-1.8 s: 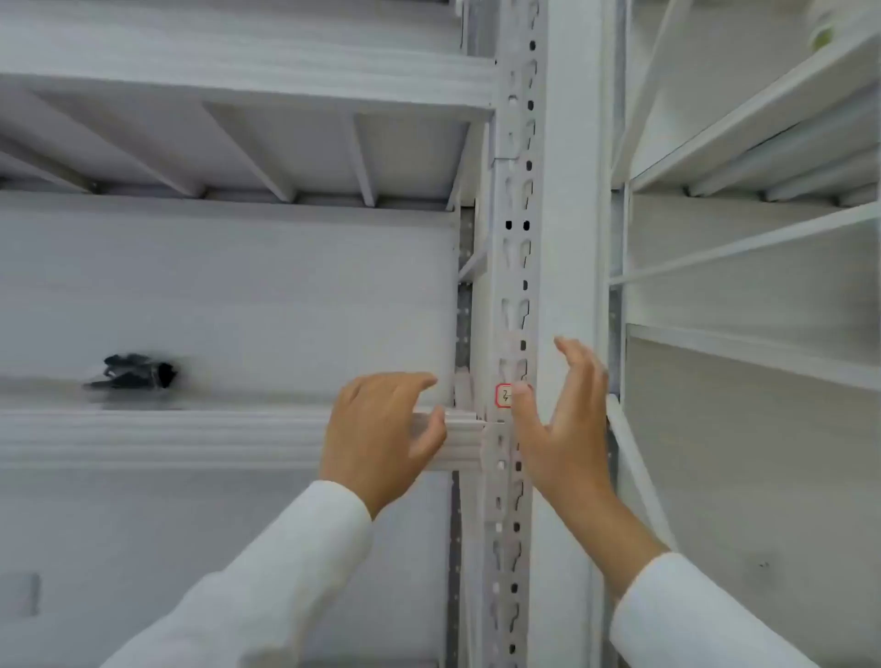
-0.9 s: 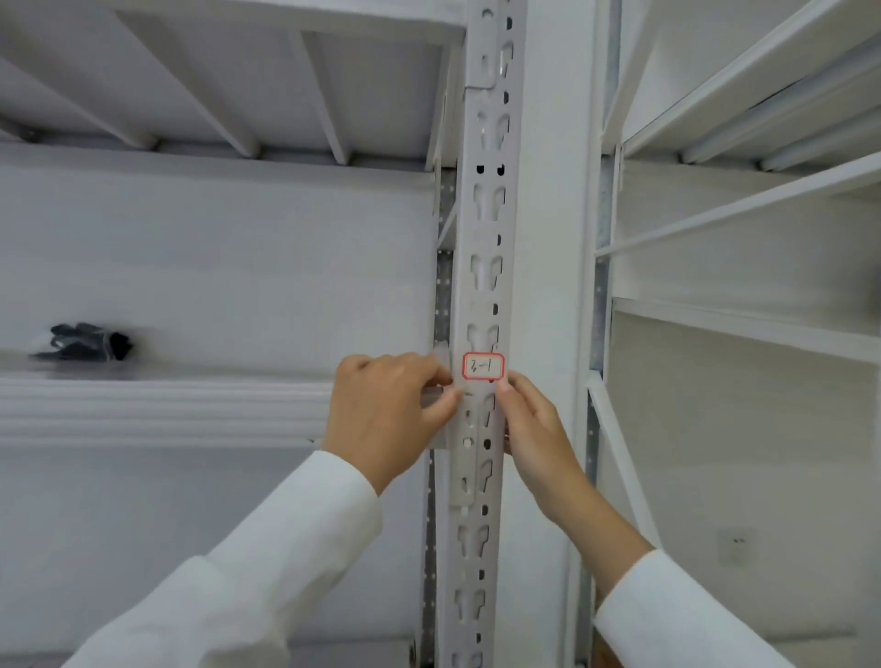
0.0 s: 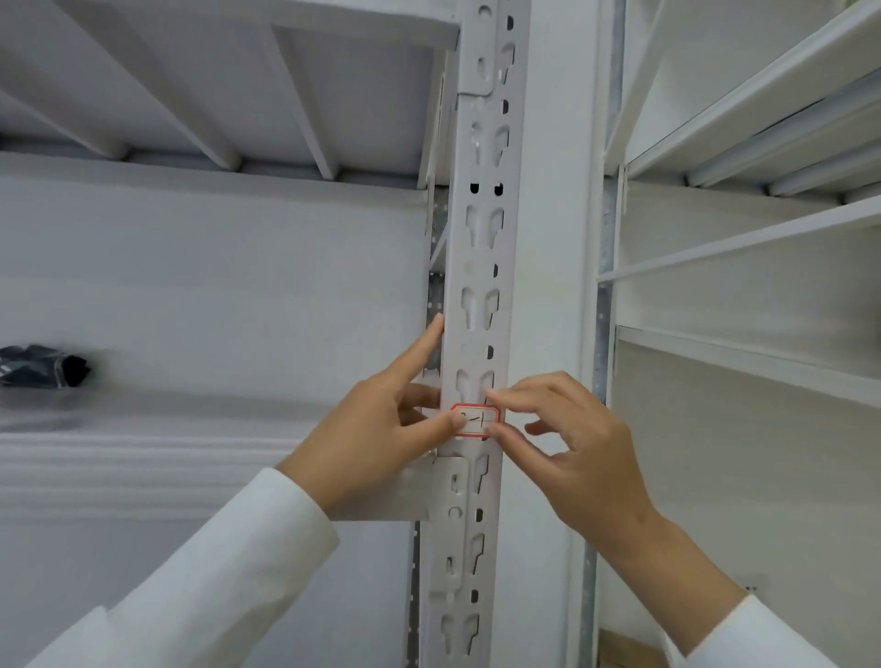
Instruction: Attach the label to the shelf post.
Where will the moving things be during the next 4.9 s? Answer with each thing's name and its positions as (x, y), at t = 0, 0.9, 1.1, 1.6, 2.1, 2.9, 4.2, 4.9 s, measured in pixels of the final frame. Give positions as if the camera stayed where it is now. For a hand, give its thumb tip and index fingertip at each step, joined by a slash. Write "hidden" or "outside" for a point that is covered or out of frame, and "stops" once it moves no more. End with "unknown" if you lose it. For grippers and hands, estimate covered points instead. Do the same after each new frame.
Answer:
left hand: (467, 410)/(447, 300) (483, 431)/(458, 345) (482, 441)/(461, 348) (486, 439)/(466, 352) (481, 437)/(466, 352) (481, 439)/(462, 350) (480, 438)/(462, 353) (482, 436)/(468, 354)
right hand: (493, 417)/(484, 388) (495, 414)/(488, 412) (497, 412)/(488, 412) (480, 419)/(476, 426) (492, 410)/(493, 410) (497, 430)/(497, 434) (498, 415)/(496, 410) (492, 414)/(495, 421)

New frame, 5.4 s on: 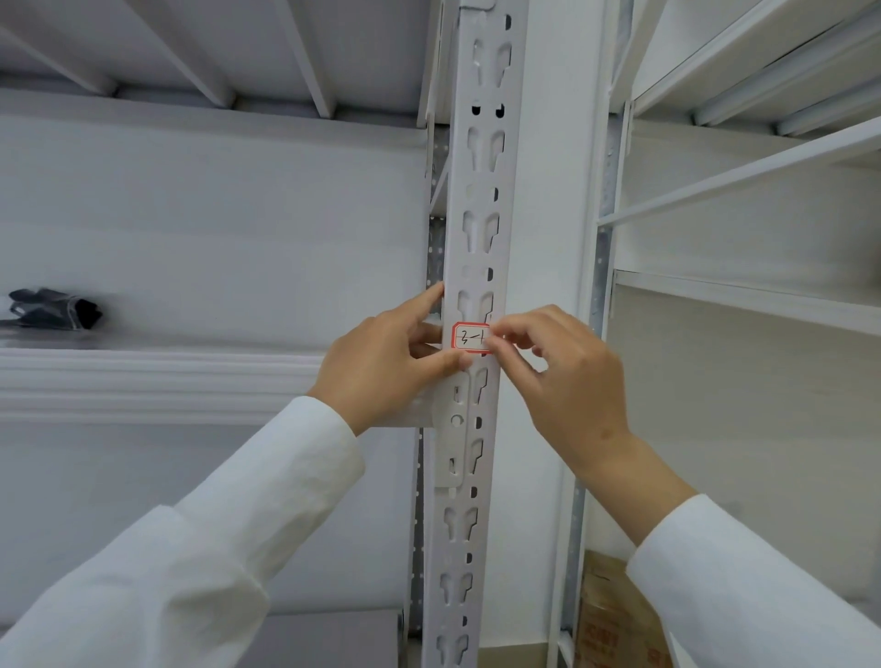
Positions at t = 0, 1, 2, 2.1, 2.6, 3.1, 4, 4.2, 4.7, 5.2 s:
right hand: (492, 332)/(495, 333) (470, 327)/(464, 310) (461, 324)/(470, 326) (459, 323)/(469, 328) (464, 332)/(473, 331) (470, 324)/(478, 326) (470, 318)/(479, 325) (471, 319)/(479, 323) (498, 320)/(499, 324) (488, 319)/(489, 327)

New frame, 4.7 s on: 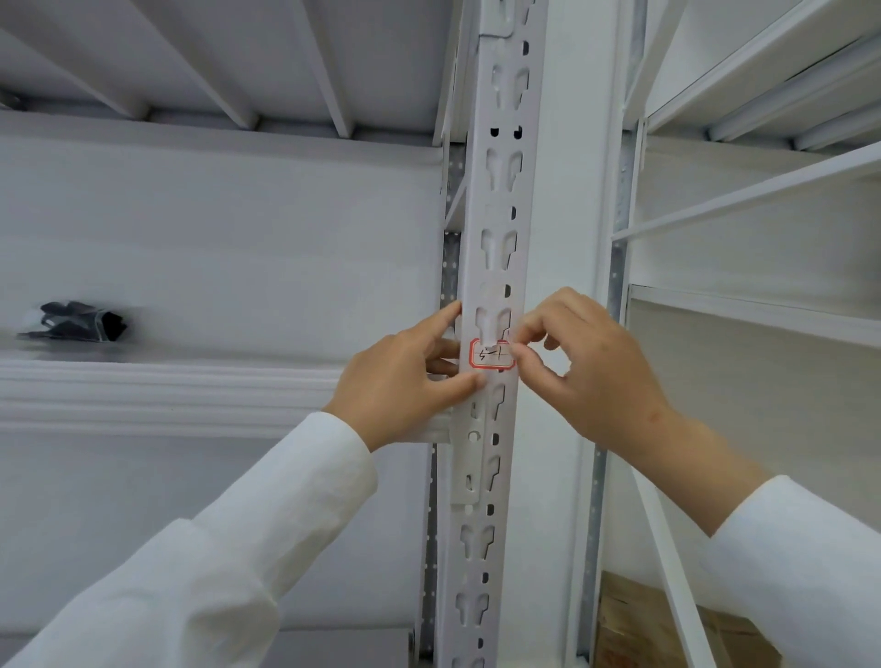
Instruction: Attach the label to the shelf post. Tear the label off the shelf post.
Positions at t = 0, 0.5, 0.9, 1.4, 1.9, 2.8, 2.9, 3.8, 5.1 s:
left hand: (491, 376)/(475, 298) (495, 377)/(481, 299) (490, 375)/(481, 297) (450, 364)/(460, 336) (242, 483)/(242, 476) outside outside (441, 353)/(447, 332) (467, 357)/(462, 353)
right hand: (516, 337)/(517, 340) (507, 335)/(506, 343) (603, 322)/(597, 330) (455, 364)/(438, 368) (271, 439)/(264, 441) (122, 637)/(131, 640) (129, 637)/(138, 642) (485, 353)/(480, 323) (500, 385)/(513, 384)

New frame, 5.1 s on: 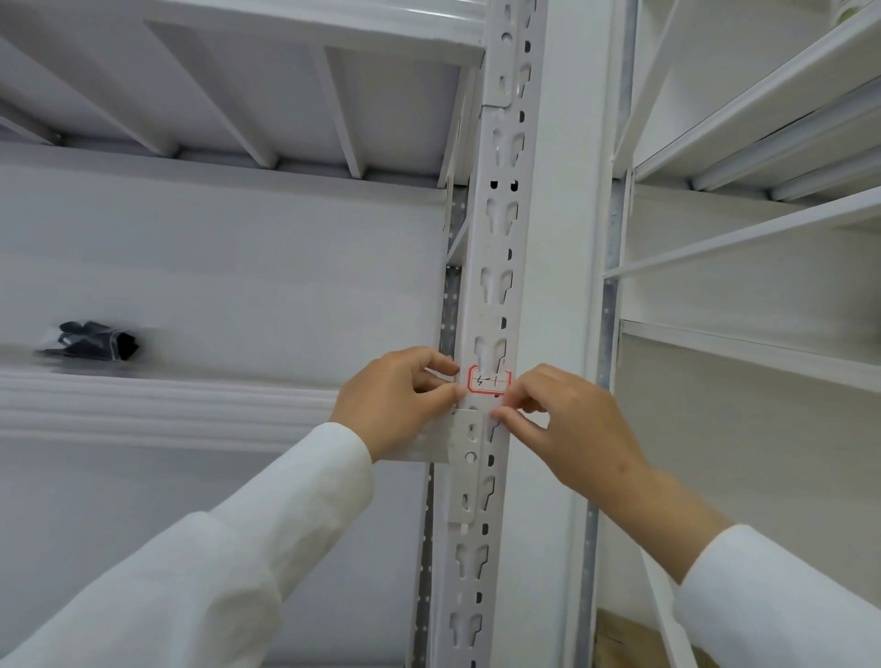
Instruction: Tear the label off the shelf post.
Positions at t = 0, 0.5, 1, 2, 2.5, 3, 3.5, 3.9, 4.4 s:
right hand: (496, 409)/(508, 409) (507, 387)/(508, 367) (508, 379)/(520, 361) (502, 386)/(503, 364) (502, 383)/(513, 364) (504, 382)/(517, 363) (498, 376)/(503, 351) (498, 376)/(500, 350) (496, 382)/(497, 360)

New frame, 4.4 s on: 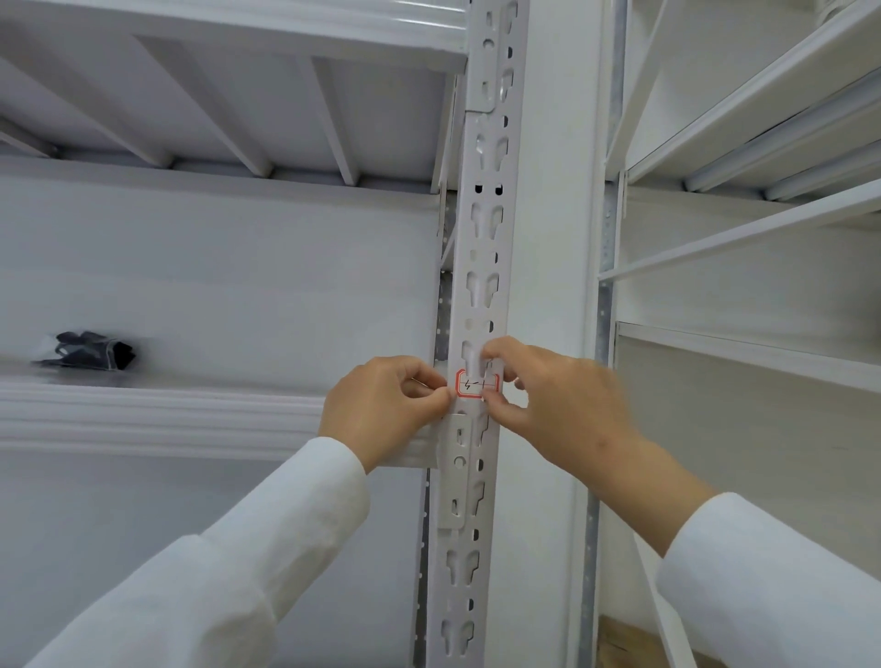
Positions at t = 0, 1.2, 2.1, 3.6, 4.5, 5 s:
right hand: (483, 385)/(485, 363) (489, 379)/(495, 373) (491, 400)/(494, 408) (455, 373)/(469, 341) (483, 358)/(489, 347) (466, 388)/(479, 390)

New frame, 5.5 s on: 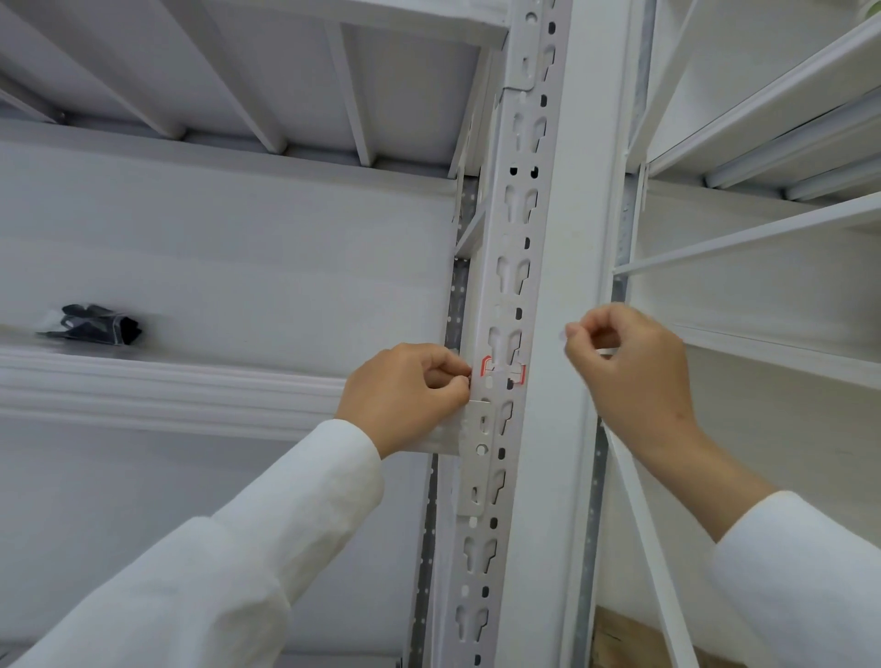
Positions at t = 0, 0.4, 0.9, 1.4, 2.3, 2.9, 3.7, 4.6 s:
red-bordered white label: (566, 335) (493, 366) (504, 378) (454, 340) (449, 345) (448, 347) (466, 359) (452, 344)
left hand: (467, 376)/(481, 380) (512, 367)/(497, 316) (497, 381)/(508, 377) (457, 337)/(466, 345) (458, 342)/(459, 356) (457, 345)/(458, 358) (482, 365)/(497, 362) (462, 345)/(459, 359)
right hand: (572, 326)/(574, 340) (497, 360)/(504, 370) (504, 374)/(511, 387) (522, 356)/(534, 352) (488, 366)/(473, 331) (500, 360)/(476, 348) (470, 357)/(466, 367) (484, 345)/(498, 344)

